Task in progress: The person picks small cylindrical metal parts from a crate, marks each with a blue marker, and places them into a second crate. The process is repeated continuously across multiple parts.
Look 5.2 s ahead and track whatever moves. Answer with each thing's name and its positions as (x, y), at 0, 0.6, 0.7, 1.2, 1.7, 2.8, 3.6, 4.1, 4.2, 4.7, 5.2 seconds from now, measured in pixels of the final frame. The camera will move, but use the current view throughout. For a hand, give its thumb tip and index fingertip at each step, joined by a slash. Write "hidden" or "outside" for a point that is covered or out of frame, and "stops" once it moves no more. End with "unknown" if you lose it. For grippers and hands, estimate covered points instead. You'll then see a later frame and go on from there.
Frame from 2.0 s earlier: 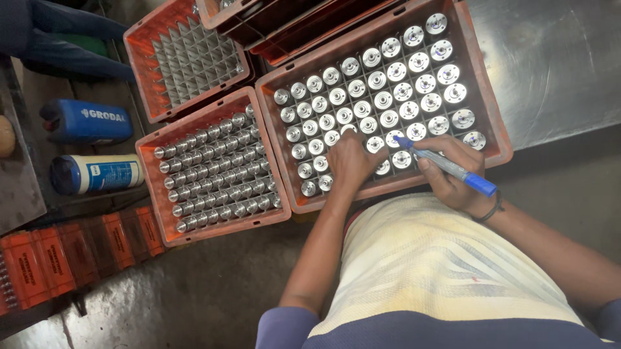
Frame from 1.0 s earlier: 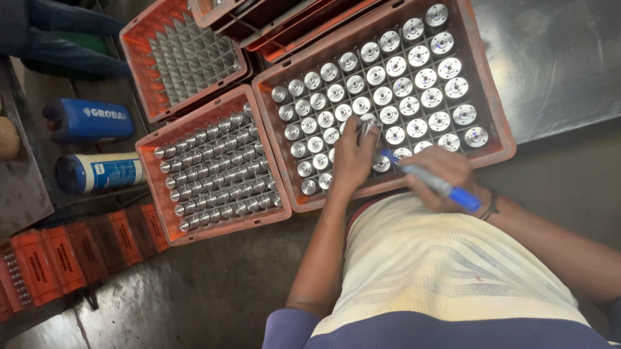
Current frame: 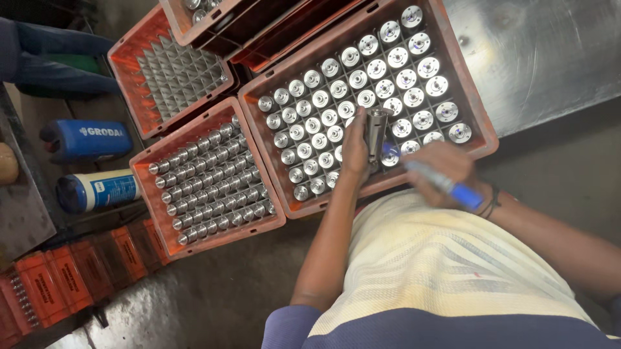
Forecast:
blue marker: (434, 177) (452, 169) (453, 169) (424, 183) (433, 176) (412, 197) (437, 172) (416, 165) (414, 167) (375, 196) (380, 190)
metal cylinder: (301, 193) (301, 193) (301, 193) (301, 193) (301, 193) (301, 193) (301, 189) (302, 188) (282, 191) (324, 167) (317, 171)
left hand: (362, 108)/(379, 117) (381, 148)/(374, 130) (389, 143)/(377, 140) (355, 115)/(379, 116) (373, 123)/(377, 115) (352, 123)/(369, 120) (318, 161)/(321, 155) (305, 197)/(292, 183) (293, 184)/(269, 174) (310, 155)/(324, 147) (319, 156)/(317, 144)
right hand: (409, 170)/(406, 162) (428, 158)/(427, 145) (427, 157)/(426, 145) (403, 177)/(398, 165) (410, 170)/(409, 159) (392, 194)/(389, 181) (411, 165)/(409, 153) (392, 163)/(387, 152) (388, 162)/(383, 152) (355, 196)/(346, 190) (360, 190)/(350, 183)

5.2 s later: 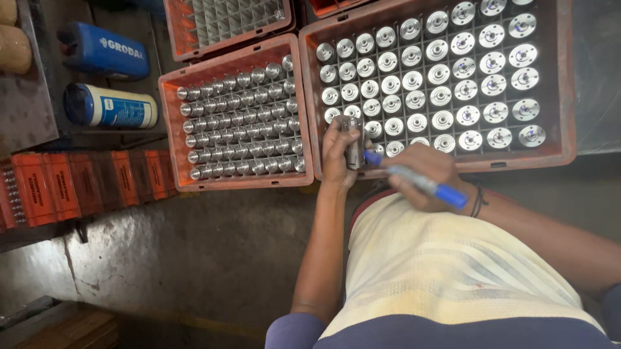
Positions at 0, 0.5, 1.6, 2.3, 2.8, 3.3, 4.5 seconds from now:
blue marker: (415, 179) (442, 164) (590, 134) (535, 143) (552, 136) (560, 127) (572, 131)
metal cylinder: (353, 143) (332, 157) stops
metal cylinder: (468, 115) (468, 115) (468, 115) (456, 102) (439, 119) hidden hidden
left hand: (355, 130)/(355, 117) (331, 165)/(323, 147) (442, 134)/(419, 113) (426, 82)/(438, 84) (434, 129)/(416, 116) (460, 137)/(439, 124) (468, 123)/(452, 106)
right hand: (393, 175)/(387, 165) (418, 157)/(414, 144) (555, 124)/(546, 109) (501, 137)/(498, 129) (518, 131)/(514, 115) (527, 121)/(521, 107) (537, 122)/(532, 109)

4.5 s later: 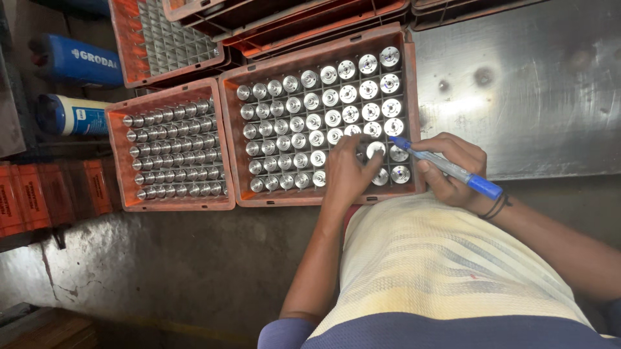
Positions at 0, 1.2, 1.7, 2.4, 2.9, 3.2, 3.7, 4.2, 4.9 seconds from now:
blue marker: (444, 167) (439, 168) (459, 164) (435, 170) (455, 161) (446, 170) (426, 180) (448, 164) (413, 184)
metal cylinder: (393, 127) (393, 127) (380, 129) (378, 133) (394, 129) stops
metal cylinder: (391, 108) (391, 108) (391, 108) (391, 108) (391, 108) (372, 102) (379, 128) (392, 108) (392, 108)
metal cylinder: (371, 111) (371, 111) (371, 111) (371, 111) (371, 111) (371, 111) (371, 111) (371, 111) (373, 126)
left hand: (382, 152)/(370, 135) (371, 129)/(358, 123) (391, 138)/(377, 116) (373, 115)/(374, 110) (401, 117)/(381, 101) (366, 93)/(363, 82) (383, 109)/(376, 104) (383, 125)/(361, 102) (357, 104)/(367, 97)
right hand: (418, 159)/(418, 146) (412, 159)/(409, 149) (432, 153)/(429, 141) (410, 165)/(408, 153) (430, 153)/(429, 140) (421, 157)/(418, 147) (405, 175)/(401, 164) (420, 155)/(421, 142) (395, 181)/(390, 168)

